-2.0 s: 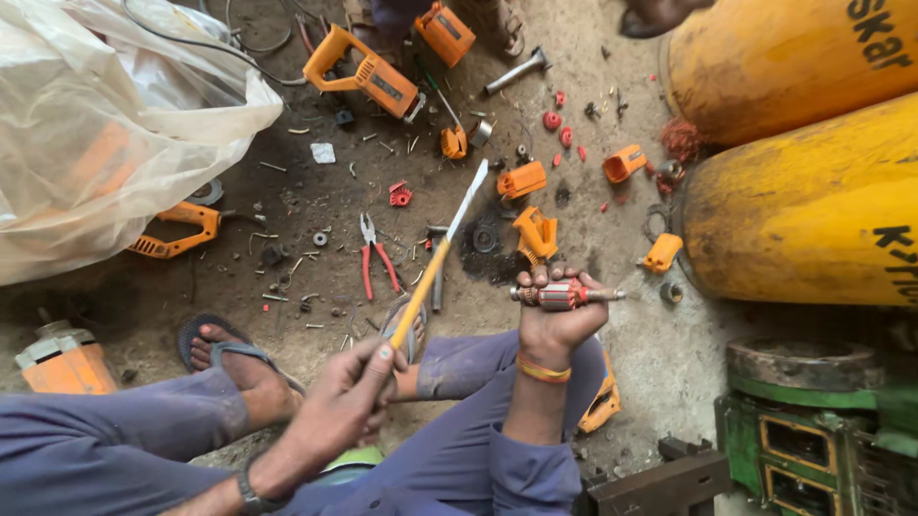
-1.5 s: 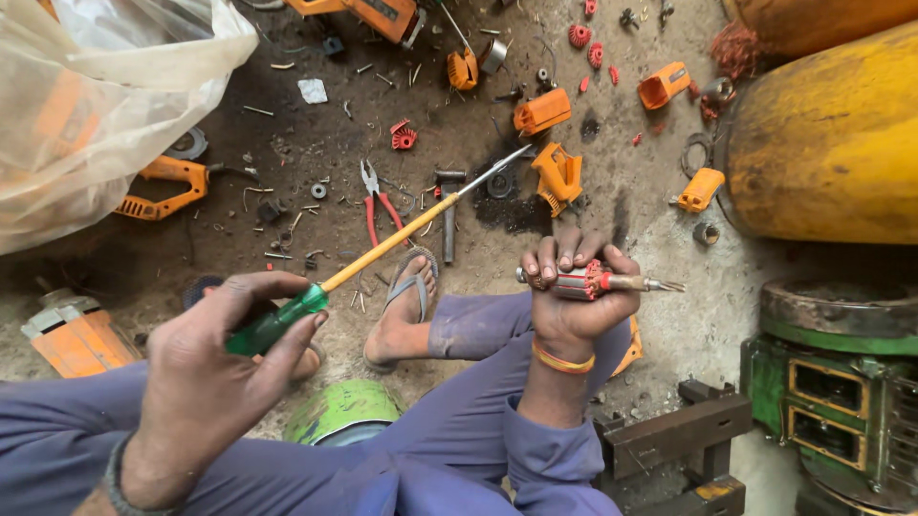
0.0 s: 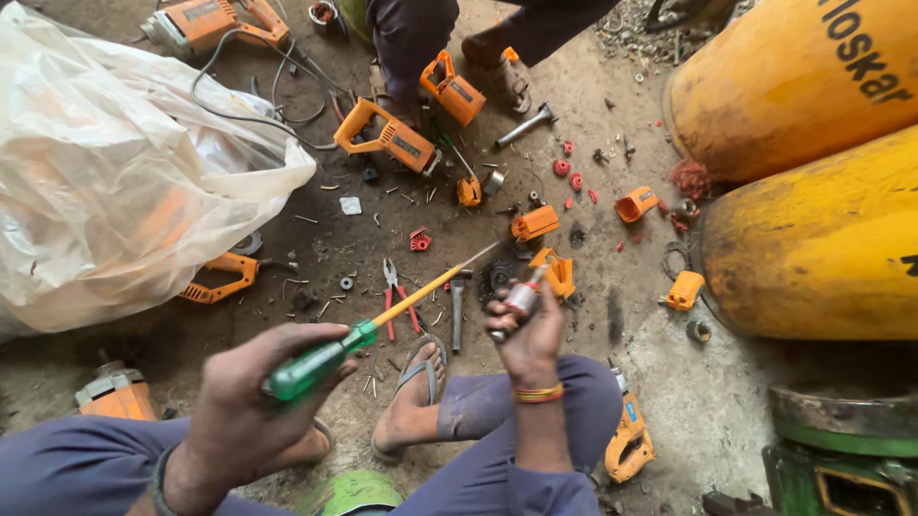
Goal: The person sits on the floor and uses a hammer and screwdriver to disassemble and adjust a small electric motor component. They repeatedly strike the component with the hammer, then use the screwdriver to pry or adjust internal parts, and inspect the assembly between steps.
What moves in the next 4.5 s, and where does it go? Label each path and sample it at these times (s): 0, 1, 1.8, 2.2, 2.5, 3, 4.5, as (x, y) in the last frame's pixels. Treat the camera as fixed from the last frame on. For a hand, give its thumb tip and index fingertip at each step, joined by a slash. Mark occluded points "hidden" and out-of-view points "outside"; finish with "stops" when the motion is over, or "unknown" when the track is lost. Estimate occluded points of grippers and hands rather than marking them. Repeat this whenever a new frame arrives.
long screwdriver with green handle and yellow shaft: (394, 310) (304, 368) (354, 366) (345, 365) (344, 369) (319, 393) (326, 397)
small motor armature with red fan: (521, 301) (414, 329) (419, 337) (422, 336) stops
left hand: (346, 374)/(338, 330) (307, 498)/(286, 475) (349, 491)/(290, 491) (346, 479)/(285, 478) (310, 507)/(264, 501) (285, 503)/(238, 496) outside
right hand: (549, 282)/(515, 283) (427, 303)/(400, 310) (428, 309)/(398, 317) (432, 308)/(404, 314) (433, 308)/(405, 314) (430, 306)/(403, 312) (441, 308)/(411, 311)

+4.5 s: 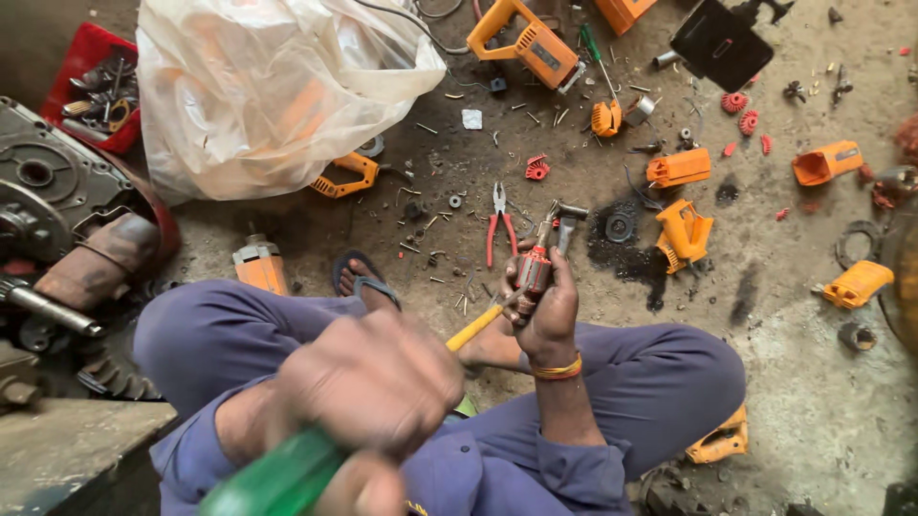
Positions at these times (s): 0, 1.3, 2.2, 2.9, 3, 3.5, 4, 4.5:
long screwdriver with green handle and yellow shaft: (456, 341) (487, 334) (493, 332) (492, 339) (488, 354) (494, 364) (449, 310) (381, 305)
small motor armature with red fan: (534, 271) (540, 273) (542, 273) (552, 278) (551, 281) (550, 281) (528, 299) (510, 300)
left hand: (408, 475)/(360, 429) (482, 476)/(408, 436) (467, 478)/(402, 445) (461, 500)/(417, 458) (452, 506)/(419, 467) (433, 509)/(430, 475) (362, 293)/(337, 346) (180, 208)/(200, 290)
right hand: (558, 251)/(525, 248) (557, 249)/(525, 251) (566, 249)/(531, 249) (574, 255)/(539, 254) (575, 256)/(539, 255) (575, 259)/(539, 258) (544, 271)/(511, 286) (530, 276)/(492, 290)

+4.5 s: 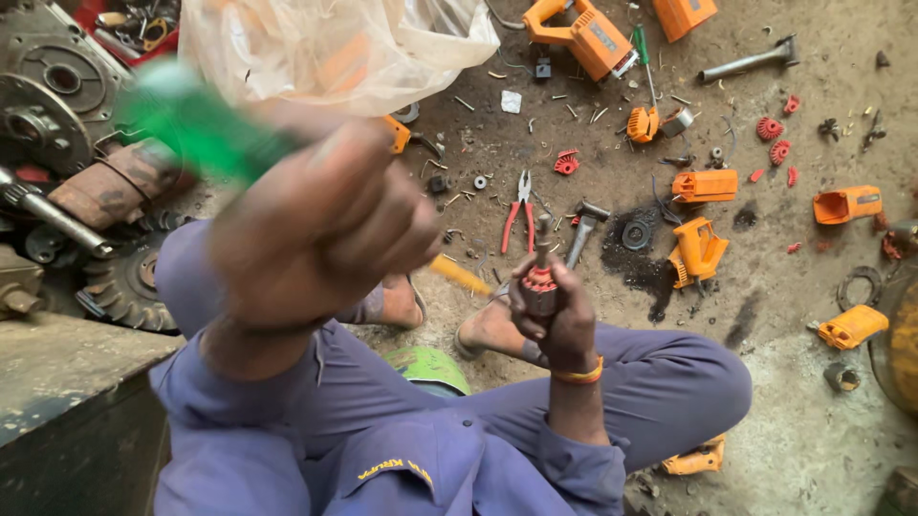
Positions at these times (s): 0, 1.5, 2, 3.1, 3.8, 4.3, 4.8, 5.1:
long screwdriver with green handle and yellow shaft: (442, 267) (510, 238) hidden (499, 212) (499, 212) (490, 219) (496, 234) (573, 177)
small motor armature with red fan: (539, 287) (622, 310) (605, 281) (626, 289) (653, 301) (648, 283) (660, 294) (652, 269)
left hand: (334, 116)/(306, 212) (512, 140)/(493, 173) (552, 212)/(551, 196) (475, 202)/(468, 198) (437, 213)/(437, 205) (459, 225)/(462, 213) (470, 241)/(463, 239) (539, 198)/(523, 213)
right hand: (564, 266)/(522, 274) (658, 297)/(611, 295) (604, 302)/(609, 247) (654, 306)/(631, 258) (686, 312)/(650, 275) (673, 298)/(667, 252) (724, 299)/(664, 265) (725, 288)/(662, 246)

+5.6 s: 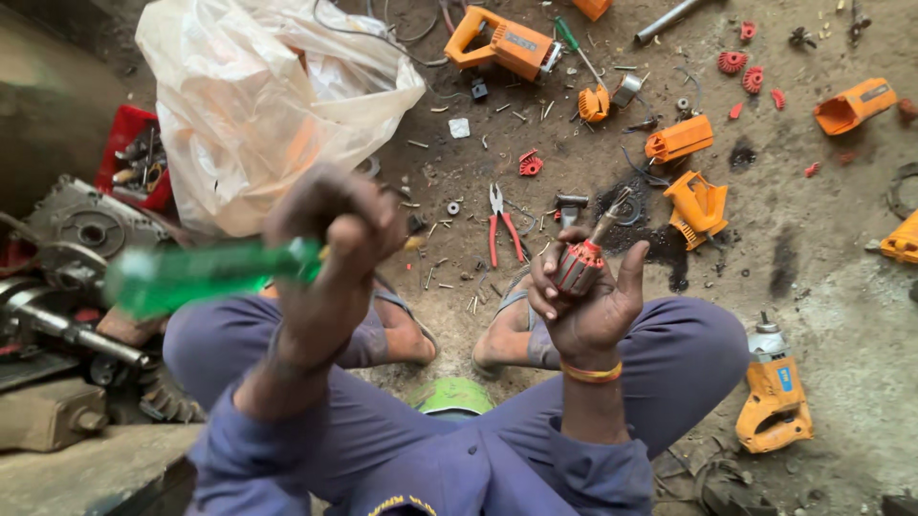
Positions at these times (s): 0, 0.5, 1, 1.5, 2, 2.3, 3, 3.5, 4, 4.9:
long screwdriver with green handle and yellow shaft: (337, 254) (356, 259) (374, 328) (338, 303) (366, 313) (376, 316) (384, 324) (425, 278) (518, 319) (416, 217)
small motor armature with red fan: (582, 264) (587, 299) (583, 308) (542, 286) (551, 293) (556, 296) (558, 303) (580, 298) (603, 270) (463, 260)
left hand: (379, 195)/(385, 214) (310, 307)/(319, 333) (115, 432)/(230, 410) (115, 385)/(256, 395) (94, 406)/(254, 413) (111, 402)/(256, 413) (129, 424)/(273, 420) (232, 352)/(329, 363) (433, 441)/(468, 432) (450, 189)/(457, 218)
right hand: (653, 248)/(568, 234) (667, 296)/(568, 281) (658, 310)/(563, 291) (571, 271)/(531, 269) (581, 272)/(551, 280) (581, 277)/(554, 282) (589, 282)/(559, 285) (611, 276)/(575, 282) (638, 251)/(601, 252) (457, 233)/(456, 235)

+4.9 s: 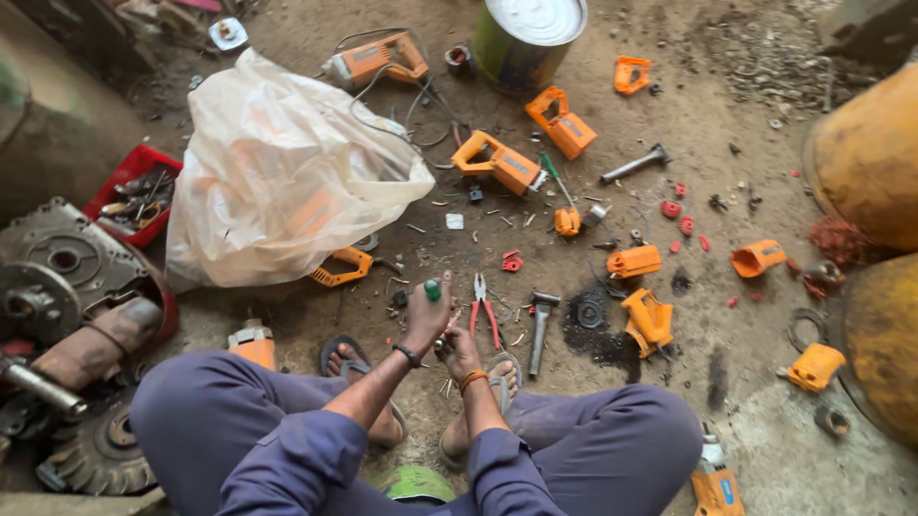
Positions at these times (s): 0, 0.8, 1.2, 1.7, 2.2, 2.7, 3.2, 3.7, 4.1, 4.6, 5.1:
long screwdriver with green handle and yellow shaft: (433, 292) (433, 307) (442, 319) (451, 337) (481, 322) (499, 320) (484, 318) (466, 312) (394, 306) (407, 295) (445, 319)
small metal-handled sledge hammer: (539, 331) (539, 331) (539, 331) (537, 321) (548, 288) (475, 360) (551, 373) (532, 366) (553, 362) (548, 361) (531, 364)
left hand: (449, 273)/(450, 300) (449, 291)/(442, 309) (458, 306)/(445, 318) (468, 327)/(454, 332) (486, 322)/(480, 323) (496, 326)/(492, 323) (493, 320)/(488, 321) (474, 309)/(468, 312) (387, 269)/(407, 290) (416, 278)/(424, 302) (449, 306)/(452, 307)
right hand: (444, 314)/(443, 316) (432, 342)/(435, 350) (460, 339)/(468, 340) (526, 338)/(546, 337) (518, 308)/(526, 310) (473, 386)/(484, 391) (523, 372)/(529, 374) (513, 364)/(517, 370) (535, 362)/(535, 365) (528, 366)/(530, 367) (504, 377)/(514, 380)

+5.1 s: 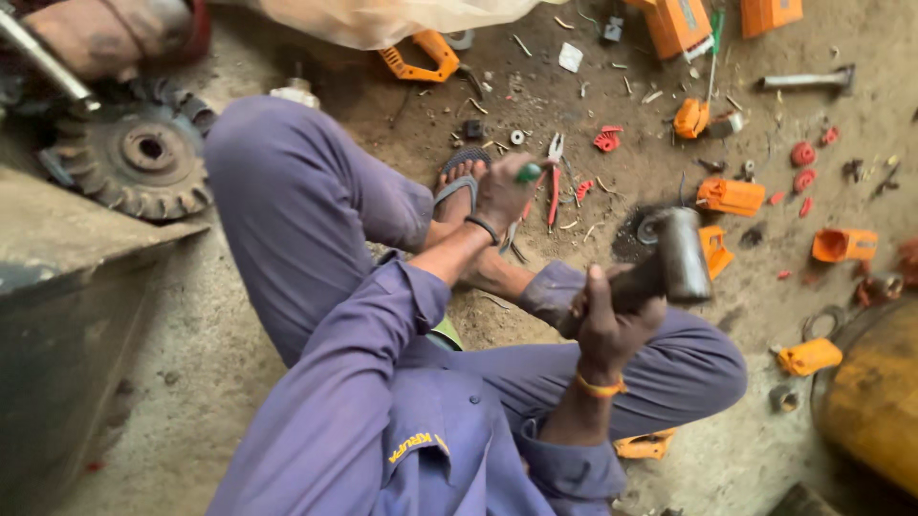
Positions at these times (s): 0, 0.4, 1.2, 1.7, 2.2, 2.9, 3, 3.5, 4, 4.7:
long screwdriver with green handle and yellow shaft: (528, 175) (515, 170) (570, 208) (547, 189) (545, 192) (553, 191) (554, 197) (554, 196) (551, 177) (540, 182)
small metal-handled sledge hammer: (648, 278) (573, 236) (656, 248) (670, 237) (685, 248) (665, 269) (616, 239) (632, 238) (633, 242) (616, 245)
left hand: (540, 162)/(541, 165) (535, 160)/(532, 148) (573, 202)/(566, 200) (570, 179)/(549, 186) (569, 180)/(544, 185) (571, 188)/(556, 187) (572, 200)/(559, 191) (556, 189)/(554, 186) (569, 172)/(551, 182) (561, 173)/(537, 187)
right hand: (597, 273)/(606, 281) (552, 239)/(565, 253) (613, 252)/(617, 255) (603, 256)/(607, 259) (608, 264)/(613, 268) (593, 261)/(596, 279) (553, 253)/(562, 262) (577, 259)/(582, 265) (577, 265)/(584, 271) (563, 266)/(571, 273)

